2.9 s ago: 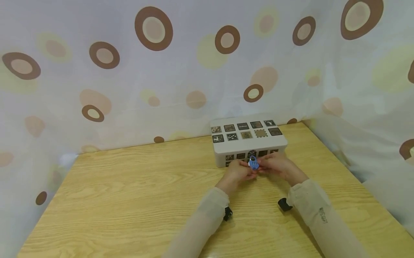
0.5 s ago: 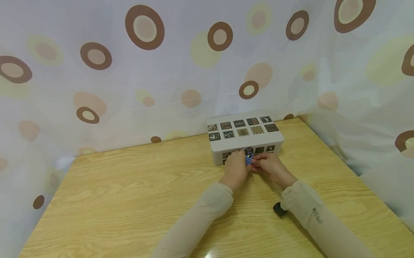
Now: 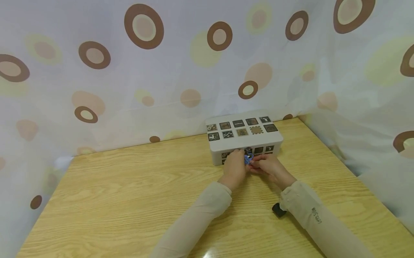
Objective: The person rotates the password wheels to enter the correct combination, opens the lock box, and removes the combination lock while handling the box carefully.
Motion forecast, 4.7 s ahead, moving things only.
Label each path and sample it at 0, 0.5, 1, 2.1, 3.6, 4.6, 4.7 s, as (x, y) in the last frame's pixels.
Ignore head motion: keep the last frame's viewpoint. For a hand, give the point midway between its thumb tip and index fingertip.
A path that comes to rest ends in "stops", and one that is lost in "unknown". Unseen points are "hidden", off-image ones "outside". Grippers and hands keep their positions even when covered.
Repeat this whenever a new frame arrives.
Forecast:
small blue combination padlock: (248, 160) (248, 161) (246, 163) (235, 172) (199, 171) (191, 171) (190, 171)
left hand: (250, 161) (249, 162) (247, 165) (234, 169) (199, 169) (191, 169) (191, 169)
right hand: (253, 161) (253, 162) (251, 164) (241, 167) (208, 170) (200, 169) (199, 169)

